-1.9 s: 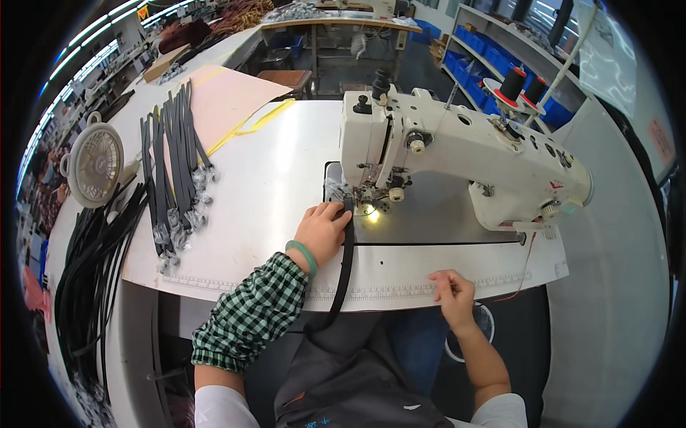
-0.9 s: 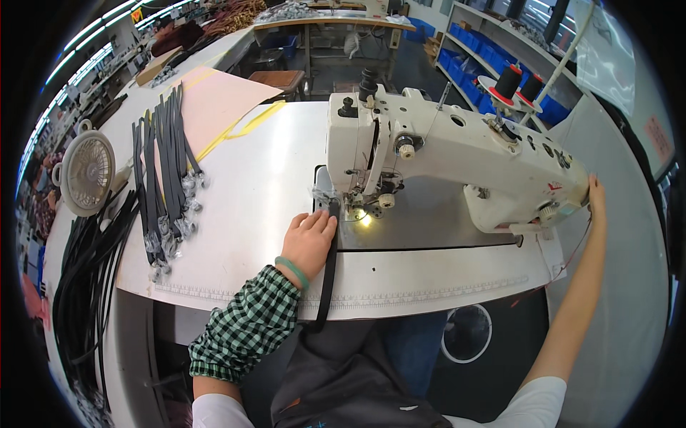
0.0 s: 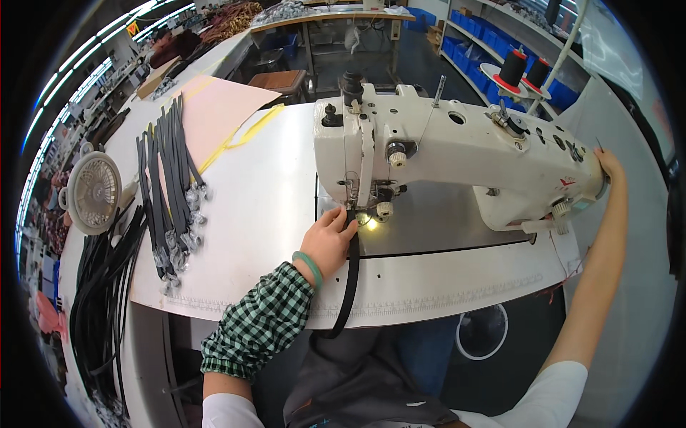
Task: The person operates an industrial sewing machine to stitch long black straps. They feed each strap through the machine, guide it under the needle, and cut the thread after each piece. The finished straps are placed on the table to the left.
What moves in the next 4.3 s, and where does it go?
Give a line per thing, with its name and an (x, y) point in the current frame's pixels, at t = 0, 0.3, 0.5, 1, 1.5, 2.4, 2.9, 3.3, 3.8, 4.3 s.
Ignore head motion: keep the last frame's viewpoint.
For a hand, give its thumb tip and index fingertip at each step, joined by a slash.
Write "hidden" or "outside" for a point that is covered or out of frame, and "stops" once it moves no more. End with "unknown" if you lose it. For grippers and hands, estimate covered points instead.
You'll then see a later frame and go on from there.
black strap with wrapped buckle: (352, 287) (348, 291) (355, 291) (357, 293) (352, 295) stops
thread snips on red cord: (600, 147) (597, 146) (611, 194) (613, 195) hidden hidden hidden hidden (607, 160) (607, 195)
right hand: (594, 147)/(594, 153) (589, 147)/(590, 155) (602, 185)/(597, 186) (605, 183)/(602, 187) (609, 166)/(606, 174) (602, 158)/(601, 164) (604, 159)/(604, 161) (596, 151)/(597, 149) (601, 154)/(605, 158) (602, 186)/(593, 186)

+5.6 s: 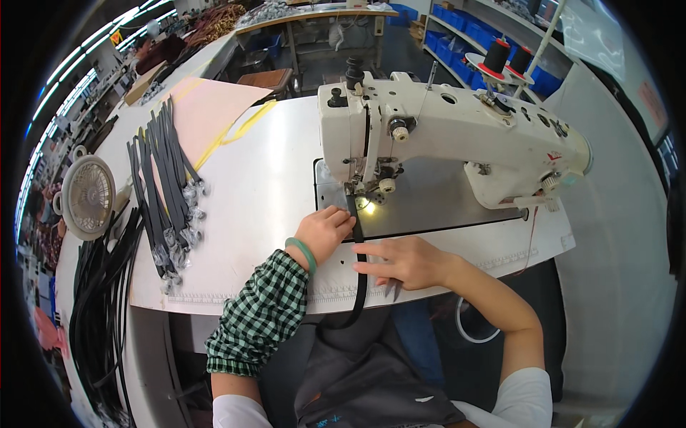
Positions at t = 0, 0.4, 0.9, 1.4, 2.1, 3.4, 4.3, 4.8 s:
black strap with wrapped buckle: (361, 287) (369, 289) (357, 268) (355, 266) (355, 266) (355, 296) (372, 298) (373, 292)
black strap with wrapped buckle: hidden hidden hidden (318, 103) (297, 143) (100, 204) hidden hidden
thread snips on red cord: (392, 287) (384, 283) (394, 273) (375, 237) (350, 189) (381, 266) (377, 273) (378, 277)
left hand: (344, 232)/(351, 219) (338, 227)/(350, 213) (325, 148)/(321, 137) (324, 126)/(316, 121) (308, 223)/(305, 200) (53, 329)/(49, 309) (340, 236)/(345, 222) (348, 234)/(352, 212)
right hand: (378, 281)/(365, 266) (369, 278)/(362, 266) (376, 273)/(364, 254) (389, 248)/(386, 240) (340, 210)/(343, 203) (367, 262)/(362, 253) (361, 272)/(363, 261) (362, 275)/(366, 266)

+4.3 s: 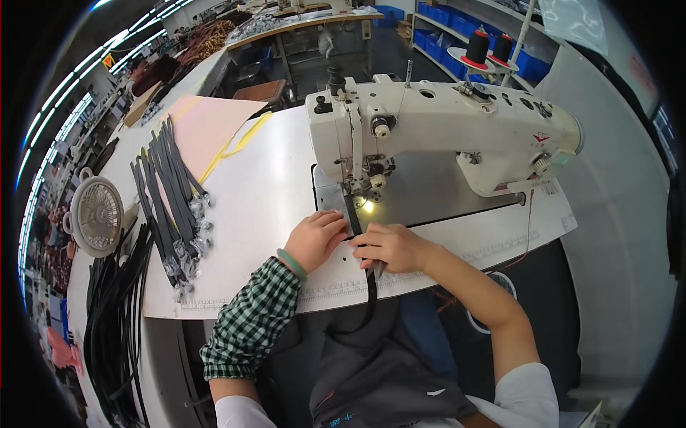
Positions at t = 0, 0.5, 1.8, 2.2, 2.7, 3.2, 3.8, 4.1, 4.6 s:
black strap with wrapped buckle: (372, 289) (372, 282) (345, 231) (343, 220) (349, 218) (346, 215) (342, 203) (340, 194) hidden
thread snips on red cord: (378, 267) (380, 271) (384, 271) (382, 271) (378, 271) (378, 265) (376, 228) (392, 233) (498, 189)
left hand: (340, 235)/(344, 221) (348, 233)/(351, 212) (354, 233)/(357, 209) (352, 234)/(357, 208) (352, 234)/(355, 210) (353, 234)/(355, 210) (348, 223)/(350, 212) (346, 216)/(348, 206) (339, 188)/(344, 186)
right hand: (363, 268)/(364, 257) (364, 271)/(367, 261) (370, 267)/(368, 258) (369, 268)/(367, 258) (369, 265)/(367, 260) (371, 256)/(367, 252) (373, 222)/(366, 220) (384, 224)/(380, 218) (494, 181)/(489, 175)

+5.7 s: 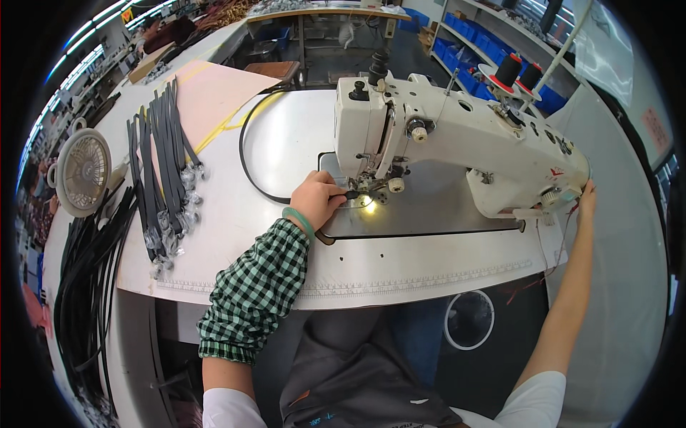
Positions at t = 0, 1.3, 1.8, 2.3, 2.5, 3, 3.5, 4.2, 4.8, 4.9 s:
black strap with wrapped buckle: (242, 144) (287, 126) (285, 128) (285, 127) (287, 128) (290, 130) (263, 240) (246, 258) (372, 330) (373, 341)
thread snips on red cord: hidden hidden hidden hidden hidden (585, 203) (393, 294) (384, 286) (378, 276) (380, 276)
left hand: (343, 198)/(342, 194) (344, 196)/(340, 193) (344, 195)/(341, 192) (344, 192)/(341, 190) (346, 192)/(343, 189) (318, 186)/(317, 182) (369, 251)/(363, 231) (352, 242)/(342, 225) (360, 376)/(359, 359) (364, 375)/(358, 363)
right hand: (589, 178)/(582, 182) (590, 174)/(584, 180) (590, 177)/(583, 182) (590, 163)/(588, 172) (589, 181)/(583, 184) (585, 195)/(578, 192) (380, 287)/(376, 279) (372, 281)/(366, 271) (367, 269)/(363, 264) (367, 271)/(364, 264)

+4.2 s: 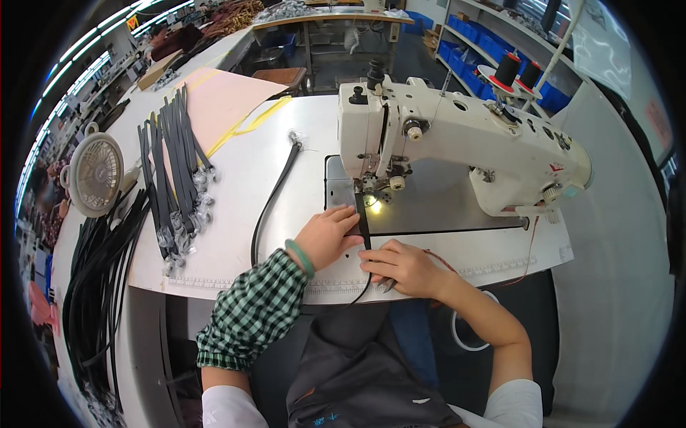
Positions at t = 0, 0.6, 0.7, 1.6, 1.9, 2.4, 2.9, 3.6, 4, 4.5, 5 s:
black strap with wrapped buckle: (255, 257) (377, 327) (378, 338) (368, 294) (369, 295) (369, 294) (368, 294) (360, 233) (359, 234) (367, 238) (365, 230)
thread snips on red cord: (388, 284) (382, 274) (384, 274) (382, 277) (383, 279) (382, 277) (381, 278) (376, 276) (373, 276) (384, 277) (385, 277)
left hand: (357, 241)/(348, 225) (366, 373)/(365, 356) (370, 372)/(363, 361) (352, 239)/(358, 217) (354, 234)/(356, 208) (353, 237)/(358, 208) (353, 237)/(356, 209) (348, 238)/(351, 213) (347, 237)/(350, 213) (355, 235)/(362, 209) (356, 236)/(360, 208)

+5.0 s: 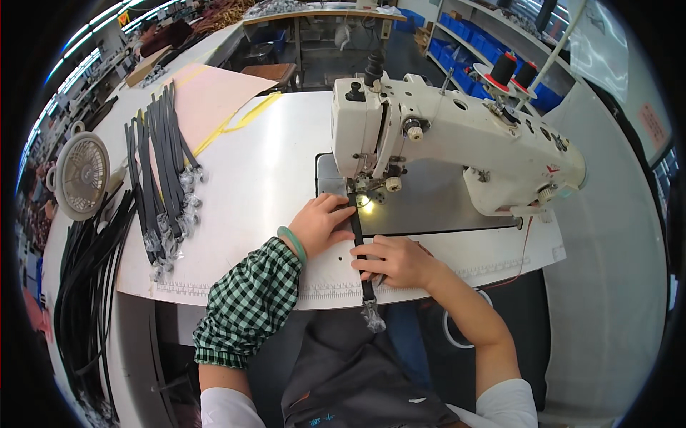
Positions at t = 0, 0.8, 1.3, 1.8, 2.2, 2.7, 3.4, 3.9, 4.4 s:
black strap with wrapped buckle: (357, 231) (355, 222) (353, 205) (351, 195) stops
thread snips on red cord: (378, 279) (388, 272) (381, 241) (515, 210) hidden hidden hidden hidden hidden
left hand: (348, 237)/(352, 208) (346, 233)/(349, 213) (339, 217)/(349, 209) (354, 220)/(354, 204) (348, 218)/(355, 205) (348, 217)/(353, 204) (348, 215)/(354, 203) (348, 212)/(351, 204) (342, 213)/(349, 201)
right hand: (365, 278)/(362, 267) (390, 265)/(371, 260) (378, 235)/(365, 229) (513, 199)/(514, 186) (589, 166)/(590, 170) (588, 164)/(591, 164) (593, 168)/(594, 169) (588, 179)/(579, 181) (585, 167)/(578, 174)

